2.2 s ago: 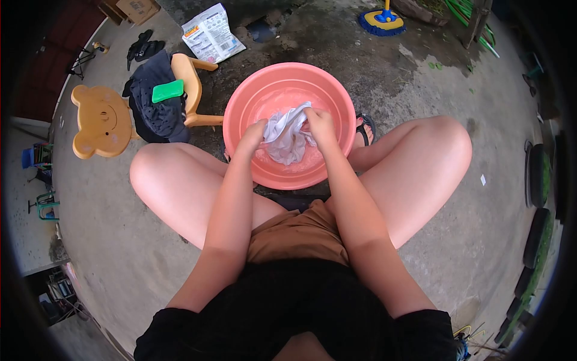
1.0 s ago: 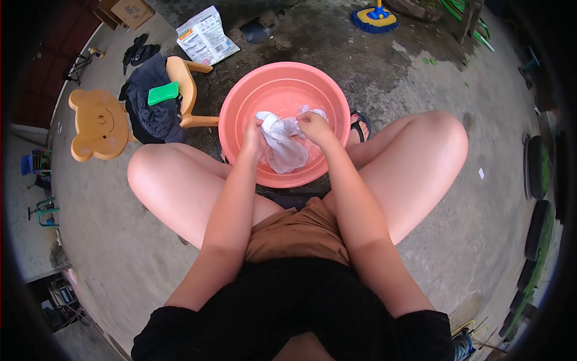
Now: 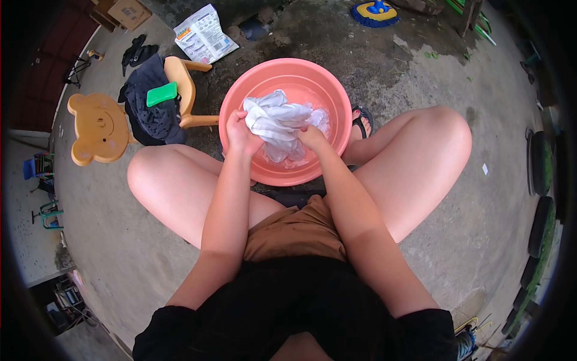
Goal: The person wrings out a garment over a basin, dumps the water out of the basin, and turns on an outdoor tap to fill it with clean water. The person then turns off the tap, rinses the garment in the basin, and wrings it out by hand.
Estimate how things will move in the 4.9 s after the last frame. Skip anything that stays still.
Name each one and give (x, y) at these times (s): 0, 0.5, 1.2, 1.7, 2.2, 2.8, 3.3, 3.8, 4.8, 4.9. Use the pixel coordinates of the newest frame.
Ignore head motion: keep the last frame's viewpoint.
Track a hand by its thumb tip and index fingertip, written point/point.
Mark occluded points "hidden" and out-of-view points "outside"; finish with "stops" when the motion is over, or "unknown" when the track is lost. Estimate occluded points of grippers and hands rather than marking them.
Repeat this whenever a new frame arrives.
white garment: (280, 124) (280, 128) (298, 125) (288, 123) (290, 120) (305, 121) (287, 106) (287, 88) (291, 123) (290, 122)
left hand: (245, 110)/(267, 98) (244, 107)/(261, 100) (291, 131)/(285, 126) (257, 110)/(262, 112) (260, 119)/(259, 116) (276, 134)/(269, 136) (235, 88)/(240, 87) (234, 71)/(243, 73) (278, 162)/(276, 160) (276, 161)/(274, 161)
right hand: (294, 130)/(300, 132) (316, 109)/(313, 115) (302, 96)/(300, 102) (301, 107)/(302, 104) (322, 96)/(323, 99) (341, 85)/(345, 88) (338, 71)/(341, 70) (335, 61)/(338, 60) (299, 163)/(302, 161) (300, 159)/(303, 158)

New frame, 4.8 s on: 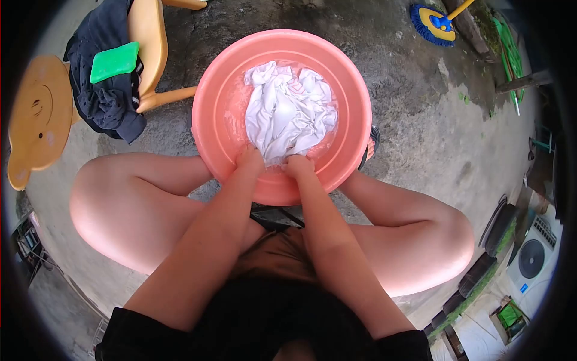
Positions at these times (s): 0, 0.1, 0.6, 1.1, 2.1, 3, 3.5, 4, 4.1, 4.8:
white garment: (287, 112) (286, 111) (287, 128) (308, 173) (325, 182) (292, 174) (284, 187) (283, 187) (282, 187) (272, 177)
left hand: (258, 158)/(256, 152) (255, 155)/(253, 150) (236, 114)/(242, 114) (147, 15)/(159, 24) (271, 173)/(273, 144) (284, 123)/(325, 131) (283, 132)/(325, 142) unknown
right hand: (282, 165)/(285, 161) (285, 162)/(287, 159) (348, 146)/(358, 144) (524, 177)/(523, 186) (449, 148)/(458, 150) (354, 185)/(373, 160) (312, 218)/(323, 202) (329, 204)/(323, 198) (329, 201)/(324, 197) (330, 223)/(324, 223)

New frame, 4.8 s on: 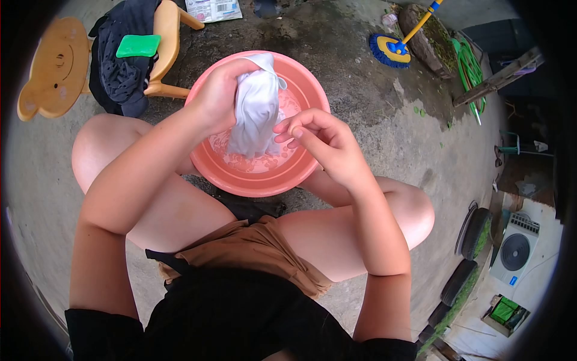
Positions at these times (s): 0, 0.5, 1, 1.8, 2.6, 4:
left hand: (257, 63)/(278, 73) (249, 58)/(247, 75) (247, 59)/(246, 72) (249, 72)/(246, 82) (256, 79)/(254, 87) (258, 83)/(253, 92)
right hand: (295, 130)/(291, 132) (304, 132)/(300, 134) (355, 121)/(351, 125) (407, 117)/(400, 81) (379, 103)/(372, 98) (380, 109)/(380, 103)

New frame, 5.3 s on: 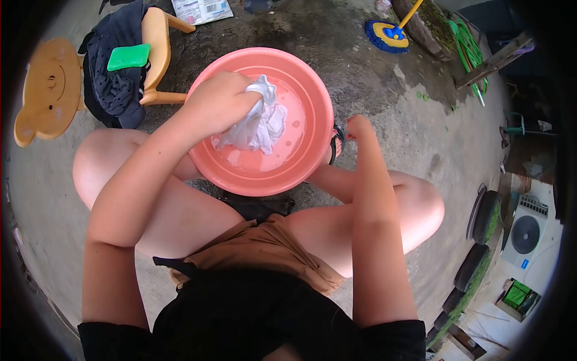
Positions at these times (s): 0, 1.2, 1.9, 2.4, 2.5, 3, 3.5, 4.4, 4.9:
left hand: (252, 92)/(246, 104) (251, 94)/(242, 107) (250, 95)/(242, 107) (253, 96)/(245, 108) (252, 95)/(245, 107) (250, 97)/(242, 107) (272, 115)/(254, 110) (231, 125)/(233, 116) (240, 157)/(238, 156)
right hand: (353, 126)/(347, 120) (344, 138)/(335, 130) (332, 136)/(327, 121) (344, 136)/(336, 139) (346, 128)/(333, 126) (351, 112)/(324, 102) (279, 108)/(279, 98) (295, 112)/(295, 106) (271, 154)/(273, 152)

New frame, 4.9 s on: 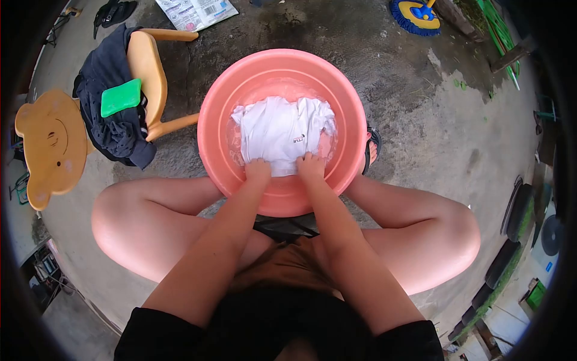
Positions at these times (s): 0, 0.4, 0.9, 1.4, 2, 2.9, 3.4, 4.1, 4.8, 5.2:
white garment: (280, 133) (279, 135) (288, 140) (292, 167) (302, 199) (288, 133) (288, 137) (298, 166) (284, 147) (290, 164)
left hand: (267, 170)/(265, 168) (267, 181)/(264, 175) (238, 139)/(235, 136) (177, 84)/(193, 73) (86, 51)/(131, 15) (267, 174)/(265, 168) (260, 133)/(259, 131) (228, 145)/(219, 129) (242, 159)/(237, 97) (322, 197)/(321, 156)
right hand: (300, 164)/(302, 161) (297, 171)/(298, 169) (345, 150)/(344, 146) (432, 136)/(434, 116) unknown

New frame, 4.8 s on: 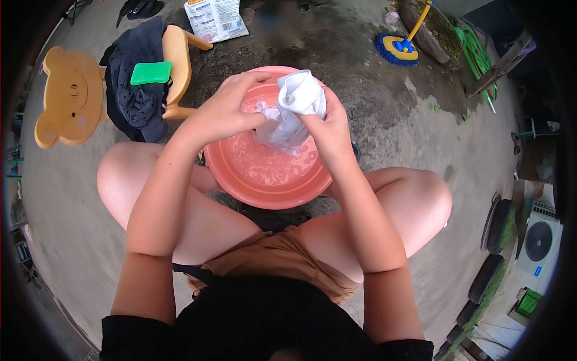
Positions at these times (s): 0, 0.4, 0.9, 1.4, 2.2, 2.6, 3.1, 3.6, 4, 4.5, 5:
white garment: (294, 108) (301, 110) (304, 124) (252, 101) (325, 112) (305, 119) (281, 125) (275, 121) (306, 117) (304, 119) (312, 116)
left hand: (262, 117)/(265, 76) (318, 147)/(316, 124) (303, 149)/(300, 144) (284, 107)/(269, 118) (316, 168)/(325, 134) (310, 165)/(308, 145) (290, 124)/(295, 118) (293, 114)/(289, 100) (294, 156)/(296, 119) (301, 152)/(302, 143) (290, 142)/(293, 121)
right hand: (293, 107)/(301, 86) (313, 90)/(292, 81) (323, 73)/(311, 107) (257, 172)/(262, 127) (319, 106)/(301, 93) (312, 97)/(298, 109) (272, 141)/(273, 118) (262, 142)/(260, 127) (303, 112)/(287, 88) (312, 94)/(295, 109) (347, 83)/(317, 84)

